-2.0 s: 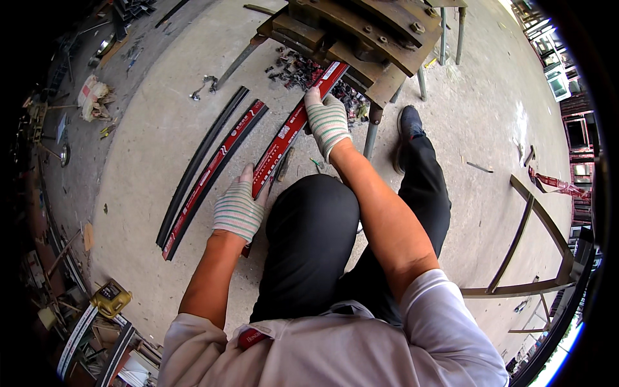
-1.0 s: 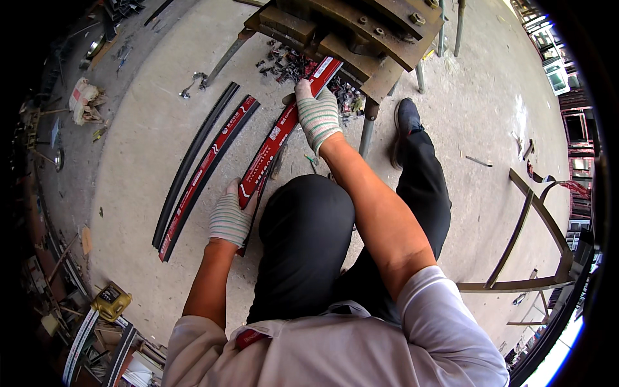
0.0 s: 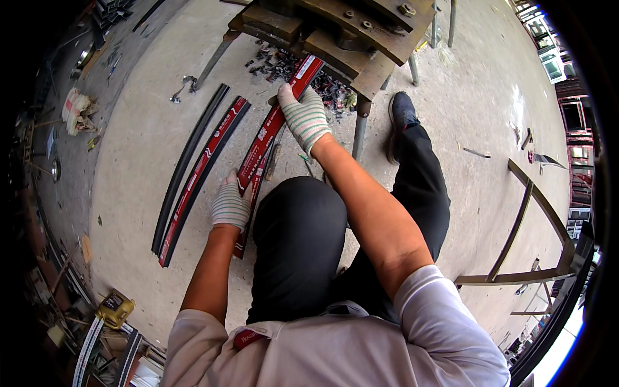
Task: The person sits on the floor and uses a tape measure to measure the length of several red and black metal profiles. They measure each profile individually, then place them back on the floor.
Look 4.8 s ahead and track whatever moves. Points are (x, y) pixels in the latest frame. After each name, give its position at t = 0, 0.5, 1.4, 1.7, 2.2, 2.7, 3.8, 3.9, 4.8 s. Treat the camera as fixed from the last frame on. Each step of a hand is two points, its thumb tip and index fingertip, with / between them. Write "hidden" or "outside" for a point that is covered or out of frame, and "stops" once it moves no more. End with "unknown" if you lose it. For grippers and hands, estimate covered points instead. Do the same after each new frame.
red and black metal profile: (273, 122) (271, 119) (272, 120) (273, 124) (274, 124) (275, 124) (275, 129) (277, 130) (272, 135)
left hand: (248, 183)/(234, 169) (247, 180)/(233, 163) (253, 183)/(243, 170) (250, 185)/(240, 173) (252, 184)/(240, 169) (257, 184)/(242, 168) (256, 196)/(244, 186) (255, 197)/(243, 187) (247, 205)/(235, 192)
right hand: (281, 87)/(281, 88) (274, 92)/(286, 88) (278, 92)/(286, 88) (286, 90)/(285, 92) (288, 89)/(284, 94) (288, 89)/(288, 92) (290, 87)/(288, 92) (291, 88)/(288, 94) (291, 86)/(294, 93)

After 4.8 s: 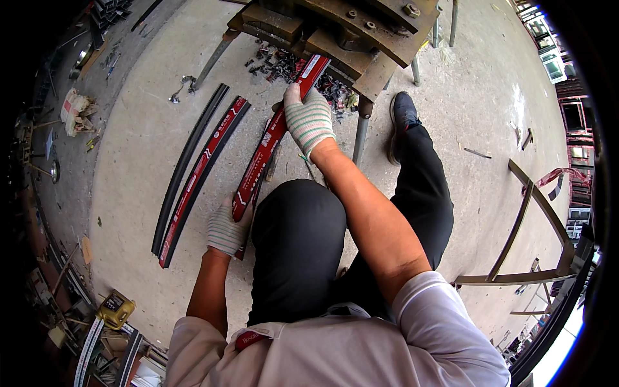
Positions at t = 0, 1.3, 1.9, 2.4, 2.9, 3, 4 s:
left hand: (248, 206)/(236, 193) (245, 205)/(232, 189) (243, 191)/(232, 176) (247, 187)/(235, 173) (246, 192)/(233, 177) (246, 192)/(233, 178) (238, 216)/(221, 198)
right hand: (293, 86)/(296, 93) (291, 84)/(291, 93) (283, 94)/(288, 99) (281, 97)/(287, 100) (285, 95)/(286, 98) (285, 95)/(286, 99) (289, 88)/(284, 102)

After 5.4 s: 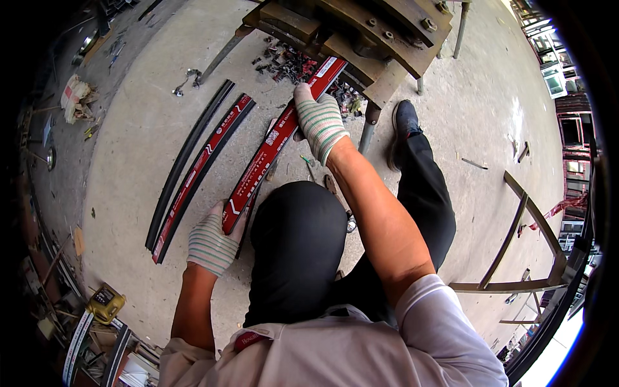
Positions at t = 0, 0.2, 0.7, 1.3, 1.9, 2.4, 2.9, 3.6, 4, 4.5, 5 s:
red and black metal profile: (277, 140) (274, 140) (275, 133) (279, 121) (280, 124) (283, 136) (276, 136) (276, 135) (277, 135) (281, 124) (282, 122)
left hand: (241, 216)/(226, 202) (238, 215)/(219, 196) (235, 200)/(218, 179) (241, 178)/(228, 161) (247, 185)/(234, 171) (247, 217)/(233, 198) (238, 216)/(225, 196) (237, 215)/(223, 198) (241, 210)/(229, 194) (254, 186)/(235, 172) (257, 181)/(239, 178)
right hand: (300, 82)/(295, 98) (299, 83)/(295, 99) (298, 85)/(295, 92) (292, 89)/(293, 95) (292, 91)/(293, 101) (300, 88)/(296, 101) (301, 82)/(295, 95) (300, 83)/(296, 92) (304, 79)/(296, 90) (289, 87)/(288, 101) (330, 103)/(320, 119)

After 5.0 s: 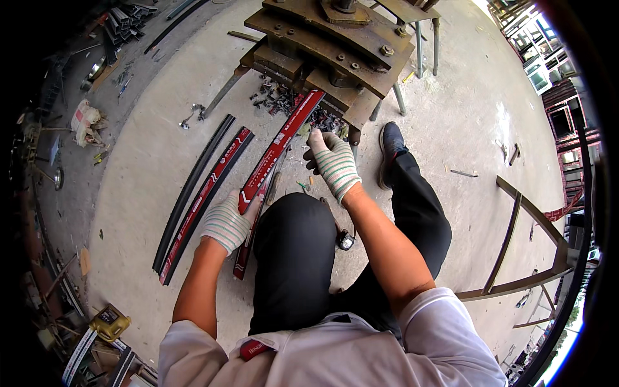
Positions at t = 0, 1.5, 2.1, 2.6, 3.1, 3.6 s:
red and black metal profile: (277, 148) (255, 171) (244, 212) stops
long steel press lever: hidden hidden hidden hidden (553, 180) (408, 141)
left hand: (257, 199)/(241, 198) (264, 183)/(240, 177) (379, 130)/(337, 81) unknown

